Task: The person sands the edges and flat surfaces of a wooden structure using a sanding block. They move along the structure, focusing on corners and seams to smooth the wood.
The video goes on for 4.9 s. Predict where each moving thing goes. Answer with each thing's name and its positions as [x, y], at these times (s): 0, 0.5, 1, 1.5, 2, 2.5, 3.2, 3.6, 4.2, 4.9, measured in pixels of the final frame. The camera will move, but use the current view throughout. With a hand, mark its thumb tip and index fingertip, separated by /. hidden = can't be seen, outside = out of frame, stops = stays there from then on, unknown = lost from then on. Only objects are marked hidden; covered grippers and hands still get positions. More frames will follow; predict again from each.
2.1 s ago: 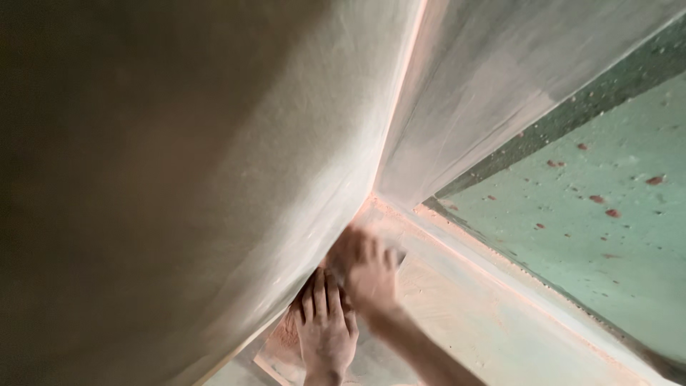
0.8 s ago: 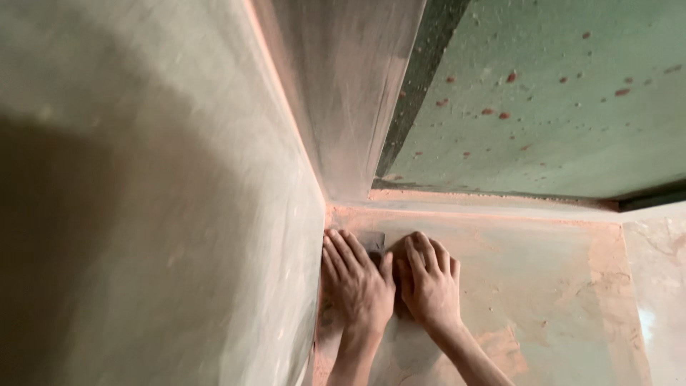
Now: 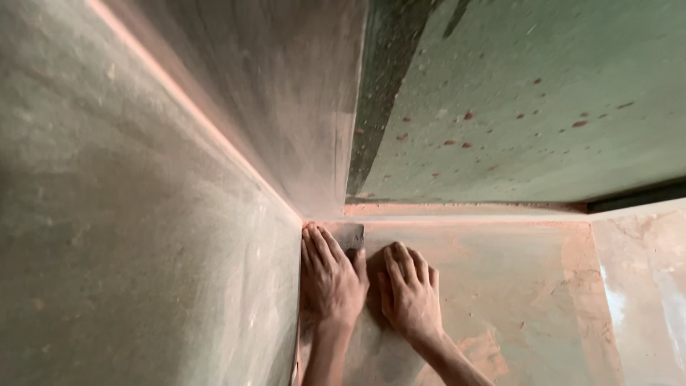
sandpaper piece: [341, 240] [333, 262] [330, 282] [330, 290] [327, 297] [326, 267] [311, 270] [312, 271] [325, 264] [391, 250]
left hand: [361, 250]/[318, 229] [358, 274]/[313, 255] [356, 289]/[312, 270] [351, 296]/[307, 278] [348, 300]/[305, 281] [345, 273]/[306, 246] [325, 271]/[315, 243] [350, 283]/[331, 252] [356, 257]/[321, 233] [421, 262]/[401, 230]
right hand: [382, 278]/[391, 249] [375, 280]/[384, 251] [372, 281]/[381, 253] [377, 289]/[379, 260] [375, 291]/[378, 261] [375, 290]/[378, 261] [373, 296]/[374, 271] [400, 303]/[393, 278] [450, 279]/[447, 257] [450, 274]/[446, 251]

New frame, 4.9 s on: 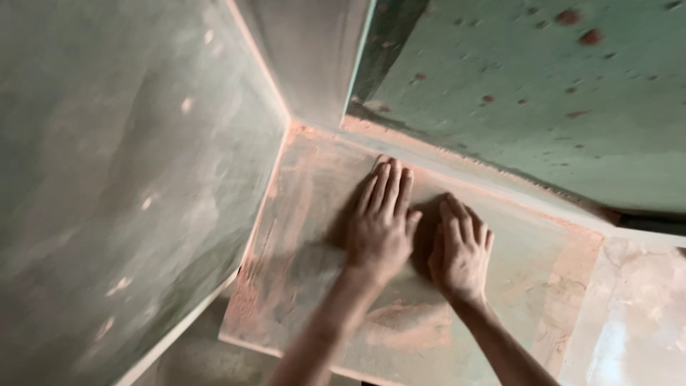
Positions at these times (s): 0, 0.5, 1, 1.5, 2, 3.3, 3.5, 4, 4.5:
sandpaper piece: [386, 180] [341, 166] [336, 181] [325, 178] [381, 176] [428, 238] [533, 237] [528, 236] [509, 239]
left hand: [416, 201]/[404, 160] [371, 184]/[366, 145] [361, 181]/[327, 152] [362, 167]/[303, 151] [398, 199]/[399, 153] [424, 276]/[458, 238] [537, 271]/[555, 236] [530, 269]/[558, 235] [504, 268]/[533, 237]
right hand: [444, 222]/[447, 197] [468, 209]/[485, 194] [495, 229]/[509, 204] [541, 285]/[564, 264] [549, 280]/[566, 263] [524, 290]/[541, 267] [522, 297]/[538, 270] [523, 292]/[544, 270] [521, 289]/[543, 269]

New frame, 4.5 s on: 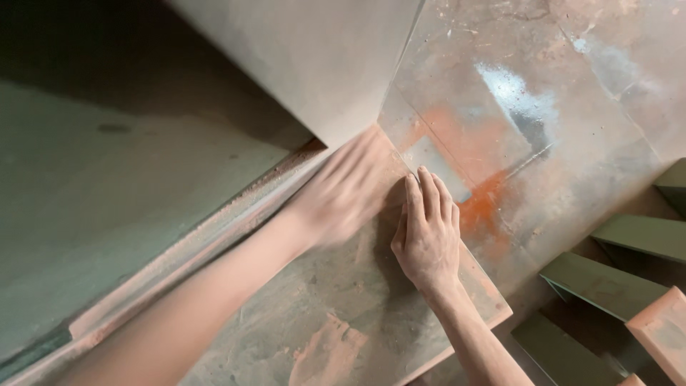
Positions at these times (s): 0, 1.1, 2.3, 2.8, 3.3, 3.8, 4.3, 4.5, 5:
sandpaper piece: [356, 172] [367, 173] [320, 195] [355, 173] [389, 190] [376, 184] [363, 182] [356, 171] [368, 167]
left hand: [376, 202]/[379, 150] [392, 200]/[394, 150] [355, 230]/[350, 172] [382, 204]/[379, 145] [409, 210]/[421, 160] [380, 181]/[401, 166] [372, 185]/[395, 169] [369, 179]/[386, 158] [391, 187]/[397, 159]
right hand: [409, 208]/[413, 173] [411, 210]/[418, 200] [413, 206]/[420, 197] [411, 204]/[417, 199] [411, 211]/[422, 195] [417, 202]/[425, 191] [415, 205]/[424, 194] [416, 206]/[423, 197] [418, 201]/[428, 188]

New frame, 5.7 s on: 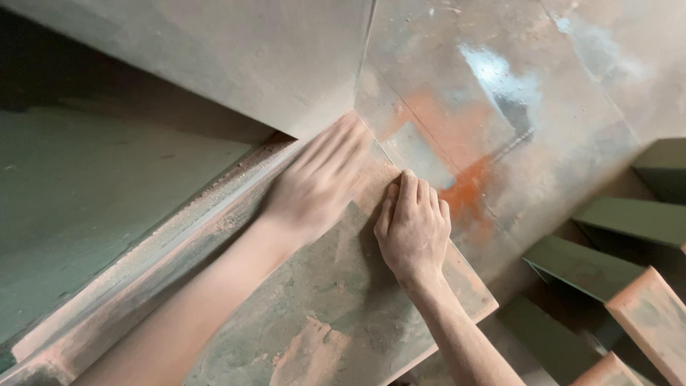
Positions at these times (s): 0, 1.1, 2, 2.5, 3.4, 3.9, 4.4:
sandpaper piece: [334, 152] [344, 123] [257, 108] [193, 179] [151, 149] [168, 154] [266, 102]
left hand: [358, 175]/[362, 137] [387, 156]/[379, 93] [243, 209]/[241, 171] [205, 284]/[169, 261] [176, 282]/[144, 258] [179, 283]/[148, 258] [179, 286]/[141, 264]
right hand: [389, 186]/[397, 179] [374, 170]/[387, 165] [335, 143]/[316, 99] [174, 236]/[132, 200] [138, 168]/[101, 166] [179, 169]/[141, 164] [229, 101]/[195, 61]

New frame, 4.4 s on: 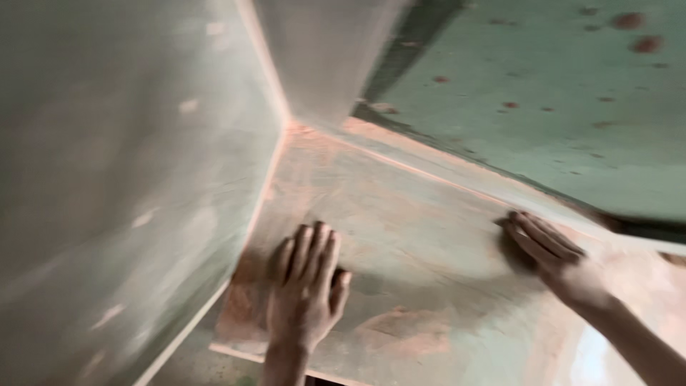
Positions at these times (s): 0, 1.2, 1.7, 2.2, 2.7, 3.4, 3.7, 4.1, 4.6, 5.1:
sandpaper piece: [536, 236] [455, 192] [472, 174] [466, 198] [458, 225] [295, 299] [261, 351] [279, 286] [280, 327] [300, 290]
left hand: [345, 270]/[330, 230] [351, 275]/[337, 233] [354, 276]/[341, 233] [347, 282]/[332, 238] [347, 283]/[330, 240] [216, 298]/[249, 300] [212, 293]/[245, 289] [222, 300]/[249, 298] [228, 291]/[254, 309] [210, 293]/[244, 314]
right hand: [526, 221]/[521, 187] [463, 212]/[436, 202] [474, 193]/[450, 172] [643, 321]/[633, 282] [458, 239]/[436, 224] [278, 302]/[256, 279] outside/[215, 335] [254, 320]/[235, 268] [268, 354]/[238, 335] [279, 310]/[291, 290]

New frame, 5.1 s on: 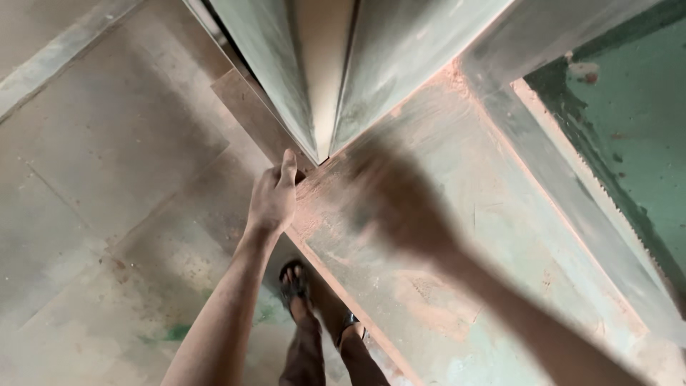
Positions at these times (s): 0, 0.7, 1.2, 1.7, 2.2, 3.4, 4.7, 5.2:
sandpaper piece: [381, 188] [383, 215] [315, 186] [297, 173] [348, 233] [370, 210] [368, 194] [457, 130]
left hand: [288, 151]/[295, 195] [264, 171]/[315, 169] [256, 195]/[292, 183] [246, 193]/[274, 182] [248, 175]/[280, 160] [264, 201]/[275, 189] [294, 186]/[291, 172] [426, 202]/[415, 160]
right hand: [377, 180]/[379, 179] [347, 240]/[366, 195] [292, 224]/[292, 176] [280, 197]/[277, 158] [325, 259]/[318, 219] [342, 229]/[344, 190] [350, 210]/[351, 177] [421, 161]/[451, 116]

